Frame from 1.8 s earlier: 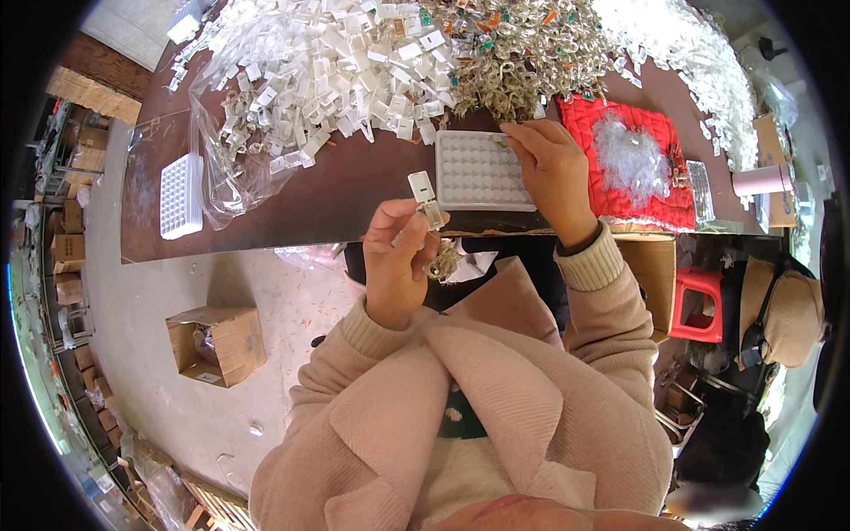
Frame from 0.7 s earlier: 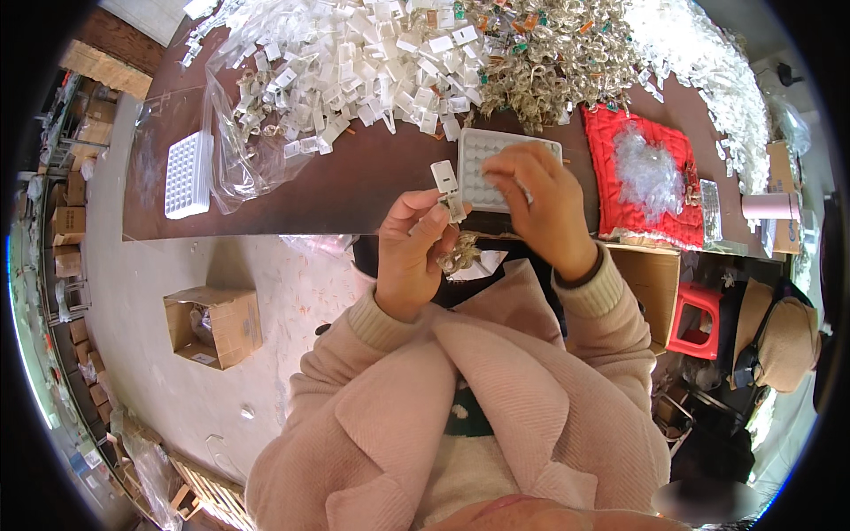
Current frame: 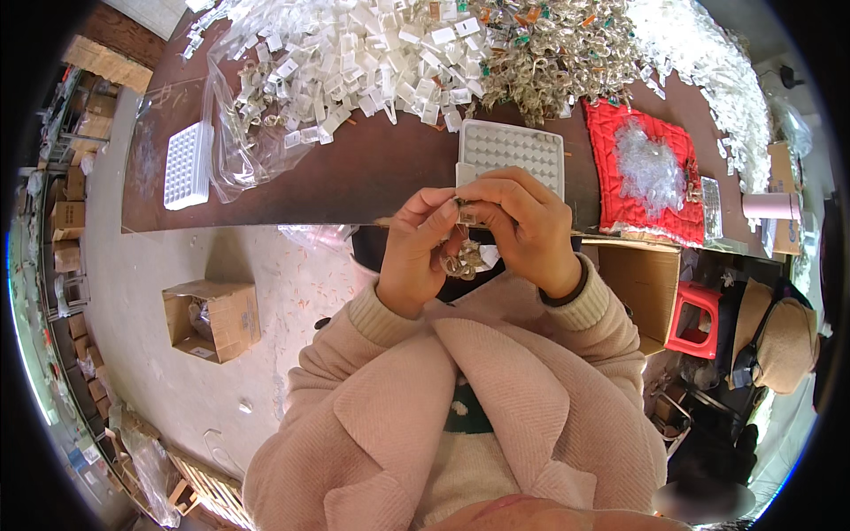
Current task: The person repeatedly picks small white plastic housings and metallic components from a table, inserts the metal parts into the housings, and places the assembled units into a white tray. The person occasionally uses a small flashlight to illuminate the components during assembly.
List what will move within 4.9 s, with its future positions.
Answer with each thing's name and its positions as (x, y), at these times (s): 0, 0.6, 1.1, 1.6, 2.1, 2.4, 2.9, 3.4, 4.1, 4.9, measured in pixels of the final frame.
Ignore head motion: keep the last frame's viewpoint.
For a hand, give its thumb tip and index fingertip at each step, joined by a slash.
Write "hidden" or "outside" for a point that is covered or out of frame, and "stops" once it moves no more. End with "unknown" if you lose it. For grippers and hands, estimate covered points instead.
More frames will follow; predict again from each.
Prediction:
white plastic keychain light with metal clasp: (462, 215) (458, 191) (458, 194) (447, 197) (460, 222) (459, 228) (452, 233) (466, 238) (496, 244) (501, 241)
left hand: (445, 203)/(454, 198) (441, 196)/(446, 187) (442, 198)/(446, 188) (433, 205)/(438, 192) (441, 219)/(455, 209) (440, 223)/(454, 210) (429, 217)/(448, 202) (453, 225)/(462, 221) (485, 235)/(492, 225) (486, 230)/(495, 219)
right hand: (470, 210)/(468, 188) (549, 141)/(549, 127) (477, 194)/(475, 178) (462, 228)/(458, 203) (470, 206)/(470, 188) (473, 223)/(468, 202) (463, 242)/(460, 230) (490, 268)/(481, 243) (643, 212)/(649, 210) (561, 224)/(565, 214)

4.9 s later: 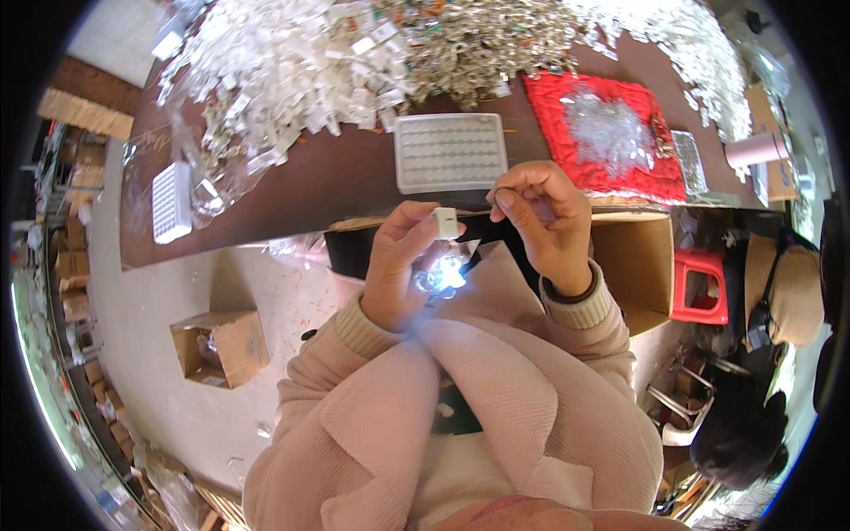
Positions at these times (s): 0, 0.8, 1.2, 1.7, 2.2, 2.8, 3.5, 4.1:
white plastic keychain light with metal clasp: (445, 226) (416, 230) (419, 233) (216, 105) hidden hidden hidden hidden
left hand: (426, 218)/(437, 206) (396, 228)/(400, 215) (403, 233)/(401, 220) (230, 90)/(216, 75) (420, 253)/(421, 243) (512, 339)/(532, 313) (514, 339)/(535, 315) (550, 292)/(554, 267)
right hand: (499, 197)/(499, 186) (428, 220)/(426, 207) (438, 217)/(433, 212) (455, 211)/(450, 183) (575, 230)/(575, 223) (542, 352)/(534, 345) (548, 373)/(540, 366) (618, 369)/(617, 374)

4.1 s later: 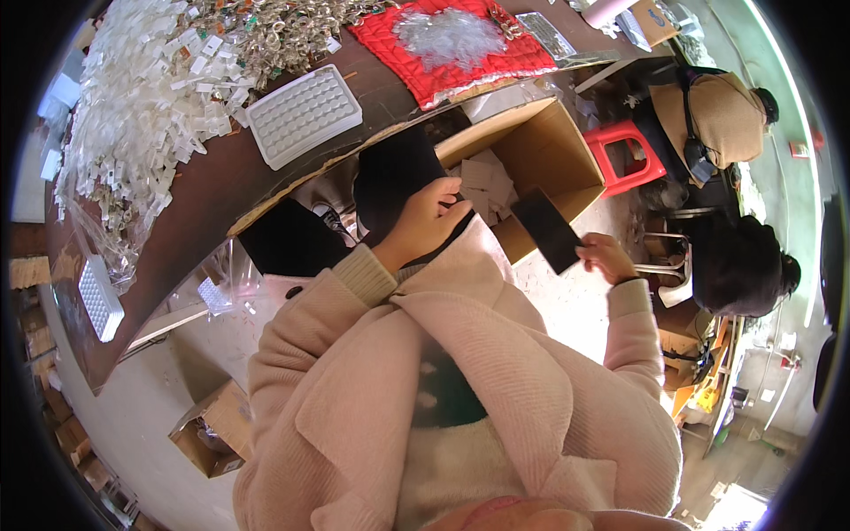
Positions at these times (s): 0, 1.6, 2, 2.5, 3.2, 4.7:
black smartphone: (547, 231) (652, 147) (648, 147) (656, 128) (673, 117) (643, 104)
left hand: (464, 203)/(457, 180) (317, 216)/(334, 217) (316, 214)/(334, 215) (312, 216)/(330, 217) (318, 214)/(335, 217) (324, 212)/(338, 213)
right hand: (577, 249)/(579, 254) (667, 155)/(653, 133) (662, 156)/(653, 135) (672, 144)/(660, 123) (691, 138)/(680, 103) (646, 113)/(638, 109)

